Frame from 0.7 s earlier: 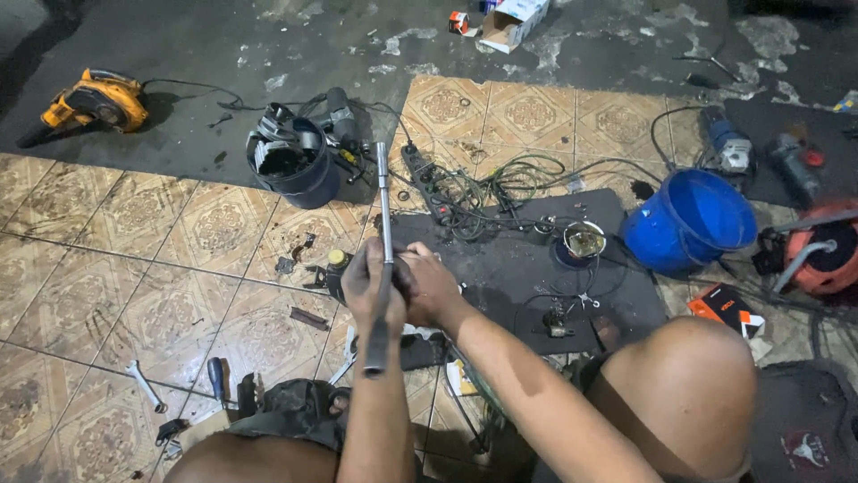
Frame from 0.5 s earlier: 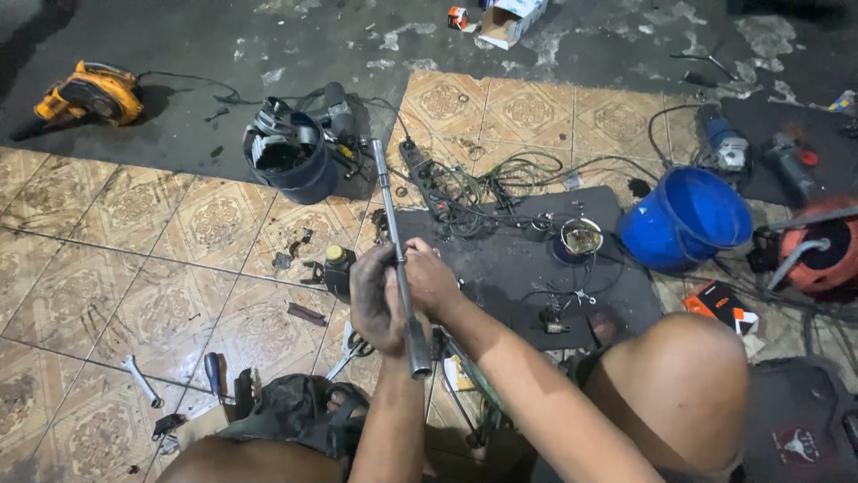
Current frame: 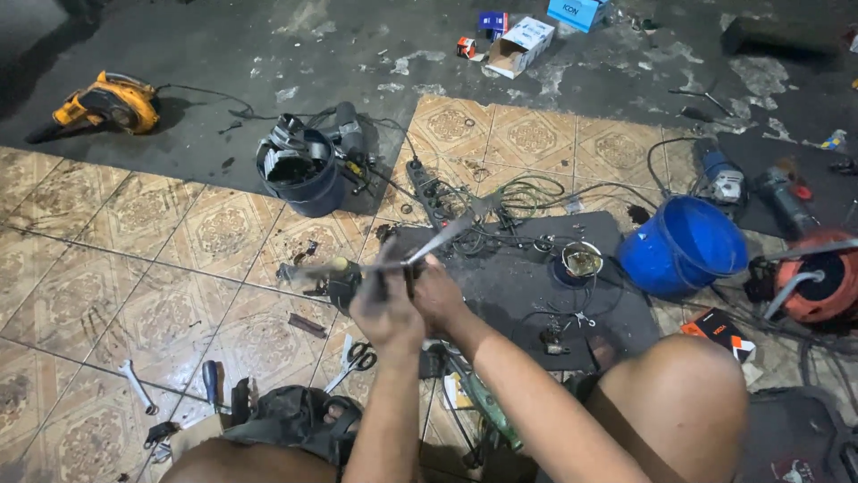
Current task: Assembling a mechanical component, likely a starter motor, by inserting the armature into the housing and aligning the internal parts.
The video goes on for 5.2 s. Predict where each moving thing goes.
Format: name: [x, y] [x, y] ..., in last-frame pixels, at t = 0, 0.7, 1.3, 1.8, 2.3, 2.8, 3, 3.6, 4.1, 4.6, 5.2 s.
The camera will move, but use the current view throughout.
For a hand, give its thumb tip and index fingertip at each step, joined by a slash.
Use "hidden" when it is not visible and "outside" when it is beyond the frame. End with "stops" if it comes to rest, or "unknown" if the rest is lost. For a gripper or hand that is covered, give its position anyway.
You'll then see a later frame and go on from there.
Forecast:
Y-shaped metal socket wrench: [399, 264] [396, 264] [405, 270] [393, 261] [401, 263] [386, 252] [388, 263] [388, 284] [371, 267] [382, 262] [388, 275]
dark metal starter motor: [412, 275] [402, 279] [415, 277] [412, 278] [409, 279] [391, 282] [392, 289] [393, 287] [395, 285] [401, 283] [409, 280]
left hand: [399, 253]/[408, 251] [389, 278]/[409, 264] [388, 242]/[420, 273] [400, 277]/[389, 252] [384, 240]/[403, 250] [384, 287]/[381, 262] [361, 260]/[385, 251] [376, 284]/[366, 262] [350, 250]/[372, 257] [391, 287]/[379, 254] [374, 244]/[404, 279]
right hand: [396, 290]/[402, 295] [388, 289]/[393, 297] [395, 290]/[399, 281] [395, 292]/[392, 282] [401, 294]/[393, 290] [382, 301]/[391, 301] [381, 302]/[387, 294] [385, 291]/[386, 301] [375, 313]/[384, 296] [395, 301]/[395, 298] [376, 303]/[386, 283]

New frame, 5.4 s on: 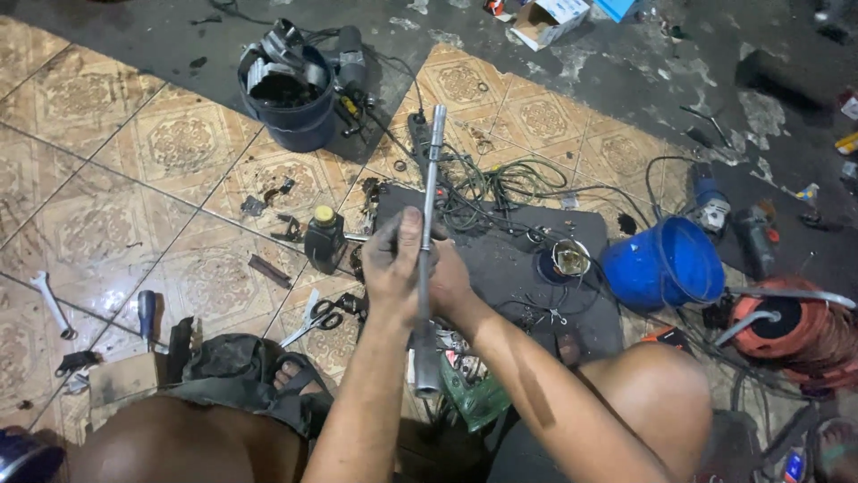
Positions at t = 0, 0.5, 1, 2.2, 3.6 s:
Y-shaped metal socket wrench: [425, 250] [435, 260] [399, 241] [403, 246] [413, 229]
dark metal starter motor: [422, 254] [412, 258] [402, 262] [400, 260] [415, 254]
left hand: [408, 212]/[436, 241] [434, 269]/[430, 228] [389, 212]/[422, 237] [401, 198]/[423, 244] [406, 213]/[406, 209]
right hand: [381, 266]/[390, 250] [398, 256]/[397, 244] [385, 282]/[385, 262] [376, 284]/[385, 269] [393, 267]/[393, 259]

